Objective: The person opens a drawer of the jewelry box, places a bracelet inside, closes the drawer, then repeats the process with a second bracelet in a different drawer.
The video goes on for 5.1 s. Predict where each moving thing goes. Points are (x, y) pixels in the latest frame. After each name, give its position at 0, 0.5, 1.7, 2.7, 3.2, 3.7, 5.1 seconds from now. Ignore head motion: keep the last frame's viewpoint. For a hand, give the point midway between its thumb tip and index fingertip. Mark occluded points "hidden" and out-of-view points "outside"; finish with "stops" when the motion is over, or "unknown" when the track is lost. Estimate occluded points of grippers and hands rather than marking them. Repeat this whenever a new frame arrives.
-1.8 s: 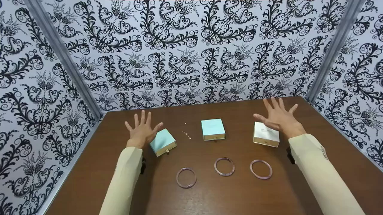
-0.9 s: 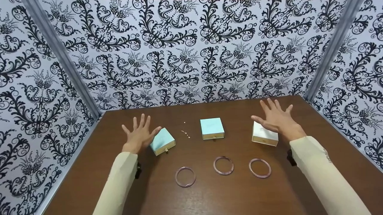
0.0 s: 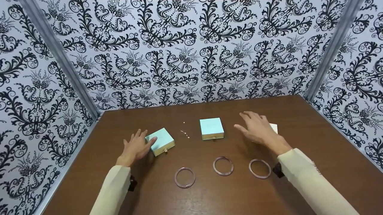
right hand: (239, 120) (224, 129) (193, 145) (178, 146) (171, 149) (167, 152) (167, 154)

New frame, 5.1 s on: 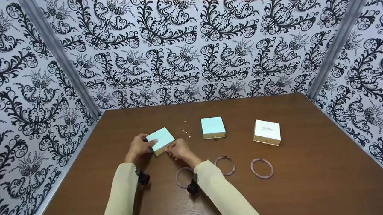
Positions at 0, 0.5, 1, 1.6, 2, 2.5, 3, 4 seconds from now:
right hand: (168, 153) (169, 154) (170, 155) (171, 157) (172, 159) (175, 162) (175, 163) (177, 164)

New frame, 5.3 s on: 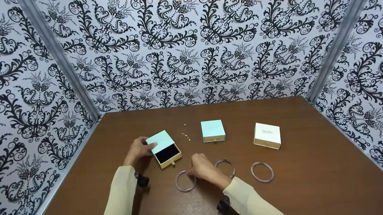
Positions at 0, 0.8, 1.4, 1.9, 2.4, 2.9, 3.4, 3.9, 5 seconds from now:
purple bangle bracelet: (186, 181) (186, 177) (181, 166) (176, 158) (172, 155) (171, 154) (169, 153) stops
right hand: (192, 175) (191, 171) (188, 161) (185, 155) (181, 151) (178, 148) stops

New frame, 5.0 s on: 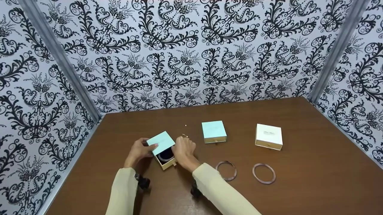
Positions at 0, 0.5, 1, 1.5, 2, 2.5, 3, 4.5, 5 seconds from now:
right hand: (178, 148) (175, 150) (177, 153) (177, 162) (175, 166) (174, 166) (173, 166) (170, 161) (169, 159)

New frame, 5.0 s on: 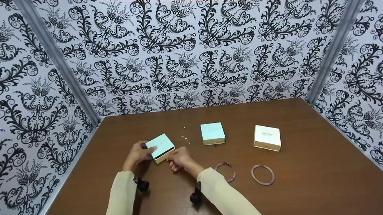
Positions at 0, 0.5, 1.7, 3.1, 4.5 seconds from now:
left hand: (153, 147) (153, 148) (153, 147) (183, 129) (207, 133)
right hand: (168, 162) (168, 161) (166, 160) (211, 142) (214, 145)

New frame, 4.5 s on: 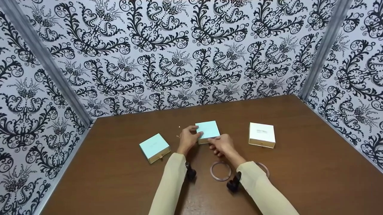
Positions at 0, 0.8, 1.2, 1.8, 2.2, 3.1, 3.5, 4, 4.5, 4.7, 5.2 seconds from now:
right hand: (209, 144) (210, 145) (210, 145) (210, 148) (211, 149) (212, 153) (213, 156) (213, 156) stops

